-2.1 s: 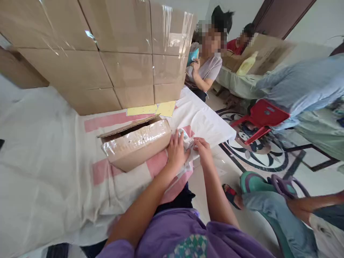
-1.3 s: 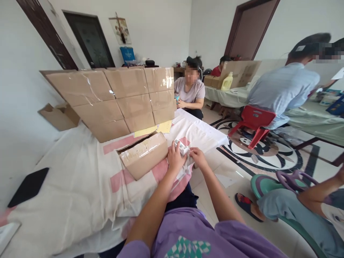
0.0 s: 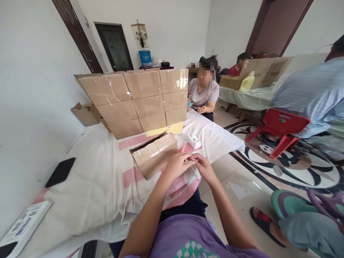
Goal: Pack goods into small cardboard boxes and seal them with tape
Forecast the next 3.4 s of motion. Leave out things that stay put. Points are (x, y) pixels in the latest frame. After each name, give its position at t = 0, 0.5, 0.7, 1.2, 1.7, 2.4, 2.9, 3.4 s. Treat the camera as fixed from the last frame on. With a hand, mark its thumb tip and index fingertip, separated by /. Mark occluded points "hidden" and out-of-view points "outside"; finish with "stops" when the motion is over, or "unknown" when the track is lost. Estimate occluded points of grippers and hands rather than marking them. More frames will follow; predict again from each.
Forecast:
small taped cardboard box: (154, 154) (154, 154) (154, 154) (155, 153) (153, 153) (154, 152) (185, 159) (208, 115)
left hand: (195, 162)/(194, 161) (180, 157)/(182, 158) (169, 154)/(172, 155) (138, 152)/(141, 153) (140, 149)/(136, 152) (142, 149)/(140, 148) (140, 130)/(145, 133) unknown
right hand: (192, 159)/(190, 160) (182, 157)/(180, 157) (179, 147)/(178, 142) (162, 138)/(158, 137) (163, 140)/(159, 138) (165, 141)/(162, 132) (202, 167)/(201, 146) (208, 121)/(222, 114)

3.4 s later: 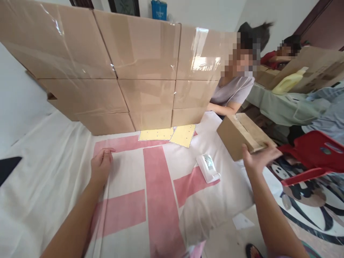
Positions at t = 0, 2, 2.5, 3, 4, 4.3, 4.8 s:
small taped cardboard box: (245, 136) (220, 117) (220, 117) hidden hidden hidden hidden
small cardboard box with worn flaps: hidden (1, 163) (47, 168) (15, 180) (107, 176) (111, 183) (112, 186)
purple tissue pack: hidden (92, 178) (114, 180) (96, 192) (169, 163) stops
right hand: (242, 148)/(269, 140) (81, 206)/(73, 193) (104, 192)/(130, 163) (101, 183)/(127, 165) (164, 175)/(168, 144) (169, 168)/(170, 146) (164, 172)/(167, 144)

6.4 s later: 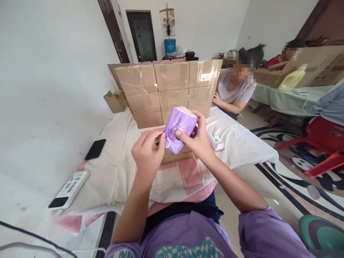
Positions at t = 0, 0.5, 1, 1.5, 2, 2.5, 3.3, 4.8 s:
small cardboard box with worn flaps: (175, 155) (175, 155) (175, 155) (155, 150) (172, 135) (173, 138) (175, 141) (174, 143)
purple tissue pack: (180, 130) (186, 131) (177, 140) (173, 146) (175, 153) (172, 126) (170, 124) (176, 139)
left hand: (163, 135)/(165, 135) (178, 144)/(171, 132) (178, 156)/(163, 136) (153, 136)/(158, 134) (161, 145)/(162, 136) unknown
right hand: (176, 132)/(190, 112) (183, 132)/(198, 115) (186, 134)/(191, 122) (182, 157)/(166, 129) (178, 155)/(165, 140) (174, 135)/(171, 113) (176, 132)/(164, 120) (203, 134)/(197, 136)

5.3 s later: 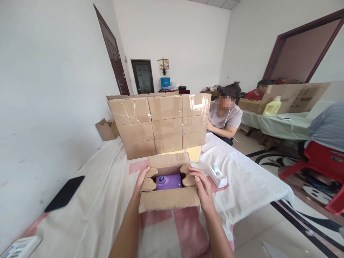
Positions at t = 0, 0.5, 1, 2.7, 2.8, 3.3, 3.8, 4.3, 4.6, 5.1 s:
left hand: (151, 167)/(151, 167) (146, 168)/(148, 172) (151, 175)/(148, 176) (226, 186)/(214, 165) (225, 186)/(214, 165) (223, 186)/(214, 165) stops
right hand: (196, 177)/(189, 175) (198, 184)/(190, 171) (189, 176)/(190, 164) unknown

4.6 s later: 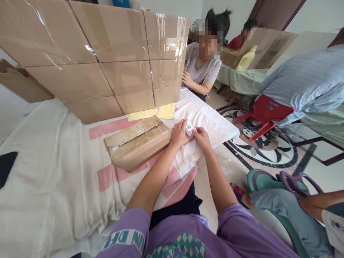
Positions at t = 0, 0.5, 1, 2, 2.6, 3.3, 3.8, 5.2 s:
right hand: (193, 129)/(195, 131) (193, 129)/(195, 132) (193, 131)/(194, 131) (199, 134)/(198, 134) (199, 135)/(196, 134) (190, 124)/(192, 128) (188, 125)/(191, 128) (194, 131)/(194, 132)

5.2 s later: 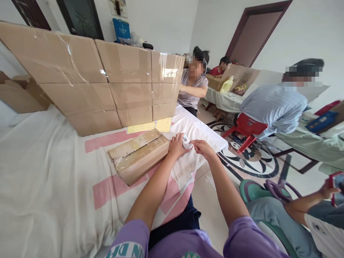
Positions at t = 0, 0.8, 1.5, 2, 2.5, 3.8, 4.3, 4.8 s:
left hand: (190, 149)/(184, 134) (190, 148)/(184, 133) (189, 148)/(185, 133) (188, 149)/(186, 135) (188, 149)/(186, 135) (176, 166)/(177, 166) (139, 169)/(141, 169) (152, 178)/(150, 171)
right hand: (190, 143)/(190, 144) (190, 144)/(190, 141) (190, 145)/(190, 141) (189, 146)/(189, 142) (188, 148)/(187, 143) (175, 171)/(174, 153) (178, 148)/(175, 144) (161, 176)/(157, 154)

